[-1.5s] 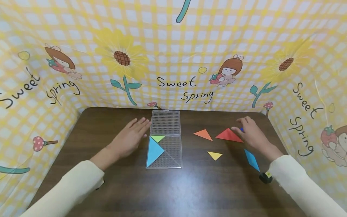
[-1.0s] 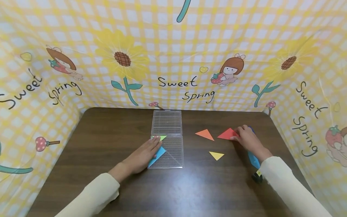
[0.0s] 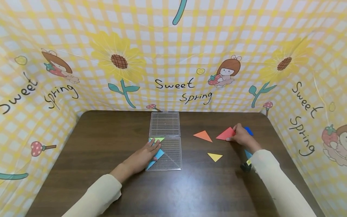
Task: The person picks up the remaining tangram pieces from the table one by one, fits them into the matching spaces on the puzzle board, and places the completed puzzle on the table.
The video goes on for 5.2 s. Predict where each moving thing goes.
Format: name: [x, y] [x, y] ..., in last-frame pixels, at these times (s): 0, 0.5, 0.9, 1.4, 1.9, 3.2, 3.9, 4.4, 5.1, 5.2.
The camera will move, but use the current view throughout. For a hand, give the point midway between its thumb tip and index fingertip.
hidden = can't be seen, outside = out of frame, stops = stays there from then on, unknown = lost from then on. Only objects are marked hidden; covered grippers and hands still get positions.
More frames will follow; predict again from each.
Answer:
large red triangle: [229, 134] [228, 136] [227, 134] [217, 134] [204, 136] [176, 149] [168, 160] [165, 163] stops
right hand: [223, 134] [223, 132] [222, 130] [213, 130] [201, 132] [172, 143] [164, 153] [161, 157] stops

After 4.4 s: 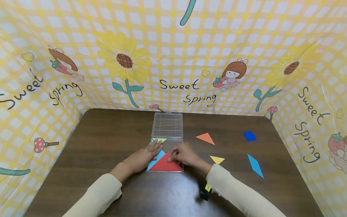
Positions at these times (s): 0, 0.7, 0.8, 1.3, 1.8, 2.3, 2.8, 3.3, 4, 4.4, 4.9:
light blue parallelogram: [255, 165] [255, 165] [255, 165] [255, 165] [255, 165] [255, 165] [255, 165] [255, 165] [256, 162] [256, 161] [245, 145]
right hand: [163, 157] [162, 159] [161, 159] [161, 159] [161, 158] [162, 158] [176, 153] [238, 155] [247, 160] [247, 155] [236, 139]

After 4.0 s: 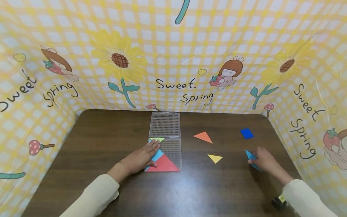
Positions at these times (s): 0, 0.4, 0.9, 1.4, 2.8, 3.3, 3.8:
light blue parallelogram: [253, 160] [253, 159] [242, 144] [229, 137] [203, 137] [194, 138] [185, 144]
right hand: [244, 158] [244, 153] [234, 138] [222, 131] [197, 129] [187, 131] [177, 136]

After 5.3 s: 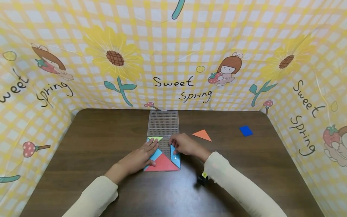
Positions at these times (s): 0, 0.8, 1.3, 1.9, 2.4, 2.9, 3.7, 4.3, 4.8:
dark blue square: [246, 131] [246, 131] [246, 131] [246, 131] [246, 129] [246, 129] [248, 130] [239, 124] [232, 119]
right hand: [165, 148] [166, 148] [169, 145] [207, 143] [238, 129] [240, 133] [242, 126] [235, 120] [228, 116]

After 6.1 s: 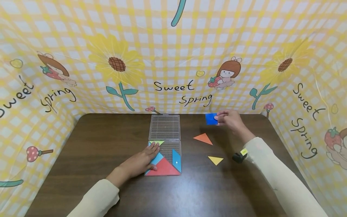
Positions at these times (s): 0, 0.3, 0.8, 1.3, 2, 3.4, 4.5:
dark blue square: [212, 119] [206, 120] [195, 123] [186, 130] [173, 138] [165, 148] [165, 149]
right hand: [209, 116] [203, 116] [192, 119] [182, 125] [169, 133] [160, 141] [160, 143]

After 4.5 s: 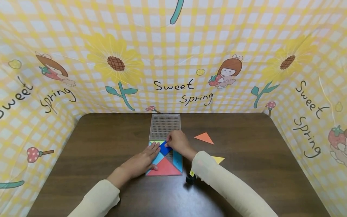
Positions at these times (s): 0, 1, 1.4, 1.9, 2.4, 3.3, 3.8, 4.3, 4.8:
small yellow triangle: [218, 160] [215, 159] [216, 161] [211, 158] [206, 146] [193, 142] [183, 145] [174, 151] [169, 156]
right hand: [160, 142] [206, 158] [210, 160] [206, 155] [201, 142] [188, 136] [179, 139] [169, 145] [165, 150]

